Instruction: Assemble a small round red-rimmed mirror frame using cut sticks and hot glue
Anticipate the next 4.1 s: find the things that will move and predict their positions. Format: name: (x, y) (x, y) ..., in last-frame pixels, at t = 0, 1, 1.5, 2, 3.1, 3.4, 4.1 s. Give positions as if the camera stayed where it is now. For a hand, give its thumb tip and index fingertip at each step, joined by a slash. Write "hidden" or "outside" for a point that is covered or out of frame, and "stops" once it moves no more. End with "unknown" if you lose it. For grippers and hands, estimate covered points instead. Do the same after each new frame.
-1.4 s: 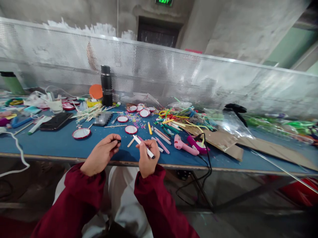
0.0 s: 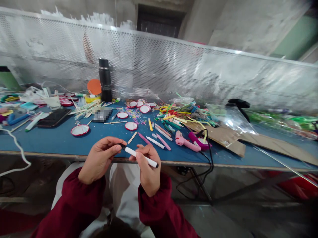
white marker with black end: (141, 157) (167, 153) (161, 150) (156, 147) (158, 150) stops
flat wooden stick with black mark: (132, 138) (132, 138) (133, 137) (133, 135) (124, 130) (119, 134) (119, 134)
left hand: (123, 147)/(120, 143) (117, 143)/(117, 140) (132, 144)/(128, 143) (126, 136)/(125, 141) (124, 135)/(120, 135) (115, 140)/(114, 141) (74, 115)/(73, 117)
right hand: (138, 151)/(138, 156) (163, 150)/(160, 148) (157, 149)/(155, 145) (159, 147)/(158, 143) (190, 146)/(188, 142) (191, 148)/(190, 144) (184, 144)/(185, 141)

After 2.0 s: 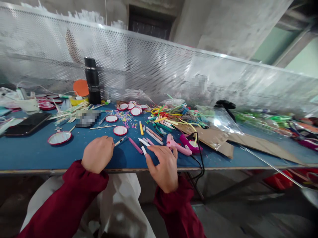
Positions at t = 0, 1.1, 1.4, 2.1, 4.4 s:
flat wooden stick with black mark: (120, 141) (110, 136) (106, 140) stops
pink hot glue gun: (176, 145) (174, 146) (175, 146) (170, 146) (175, 149)
left hand: (113, 143)/(112, 149) (109, 142)/(106, 142) (99, 149)/(98, 149) (52, 121)/(51, 123) (88, 154)/(91, 165)
right hand: (148, 154)/(147, 149) (180, 150)/(179, 146) (182, 152)/(180, 148) (175, 149)/(176, 146) (143, 171)/(138, 168)

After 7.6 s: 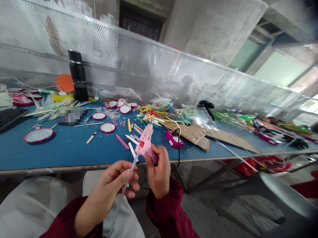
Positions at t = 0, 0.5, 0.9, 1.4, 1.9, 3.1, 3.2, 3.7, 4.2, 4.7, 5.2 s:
pink hot glue gun: (146, 143) (140, 146) (139, 146) (160, 136) (161, 126) (158, 126) (159, 127) (163, 134) (160, 135) (173, 147) (204, 149)
long translucent glue stick: (123, 194) (115, 198) (114, 198) (138, 191) (203, 169) (187, 151) (187, 153) (199, 165) (191, 164) (213, 187) (247, 197)
left hand: (133, 168)/(135, 168) (133, 163)/(132, 176) (133, 164)/(133, 176) (136, 171)/(144, 177) (144, 192)/(151, 204) (132, 188)/(137, 192) (126, 177)/(131, 177) (80, 133)/(79, 133) (92, 122)/(91, 123) (97, 125)/(96, 126) (98, 125)/(95, 127)
right hand: (148, 153)/(150, 149) (143, 157)/(144, 153) (143, 158)/(144, 152) (160, 145)/(161, 142) (162, 129)/(161, 130) (159, 128)/(157, 128) (160, 129)/(158, 129) (166, 139)/(165, 136) (161, 139)/(161, 137) (174, 150)/(172, 150) (206, 153)/(204, 154)

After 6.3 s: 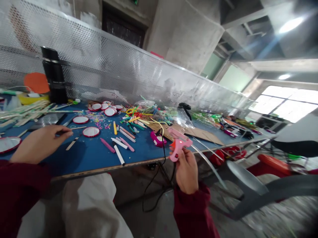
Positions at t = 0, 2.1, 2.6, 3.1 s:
pink hot glue gun: (178, 143) hidden (138, 127) (138, 127)
long translucent glue stick: (210, 164) hidden (169, 152) (169, 152)
left hand: (71, 132)/(70, 132) (41, 136)/(44, 136) (61, 127)/(63, 127) (64, 130)/(63, 132)

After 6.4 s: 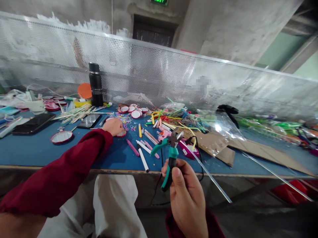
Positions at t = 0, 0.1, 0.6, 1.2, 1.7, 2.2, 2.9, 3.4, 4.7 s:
teal-handled cutting pliers: (170, 153) (170, 153) (169, 155) (161, 158) (128, 166) (134, 174) (133, 171) (126, 168) (108, 182)
thin wooden stick: (99, 128) (99, 128) (99, 128) (99, 128) (99, 128) (99, 128) (105, 129) (111, 138) (92, 165)
left hand: (123, 127)/(120, 130) (123, 126)/(121, 129) (126, 122)/(126, 123) (123, 114)/(124, 114) (138, 163)/(137, 157) (127, 154)/(131, 145) (101, 125)/(104, 127) (104, 141)/(108, 142) (88, 162)/(101, 160)
right hand: (176, 169)/(171, 162) (176, 170)/(171, 162) (174, 171)/(169, 165) (167, 171)/(161, 168) (131, 182)/(128, 169) (118, 191)/(122, 175) (116, 192)/(118, 179) (114, 188)/(114, 179) (115, 199)/(112, 179)

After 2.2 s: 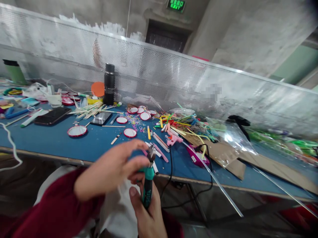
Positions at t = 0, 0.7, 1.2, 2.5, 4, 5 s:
teal-handled cutting pliers: (149, 175) (146, 172) (140, 168) (123, 179) hidden (121, 179)
thin wooden stick: (114, 126) (116, 128) (128, 138) (111, 161) (120, 158) (117, 161)
left hand: (145, 155)/(147, 147) (113, 123)/(115, 126) (122, 140)/(124, 141) (106, 158)/(118, 157) (103, 163)/(115, 158) (111, 162)/(115, 155)
right hand: (132, 189)/(135, 175) (132, 190)/(131, 178) (130, 186)/(128, 178) (129, 197)/(128, 177) unknown

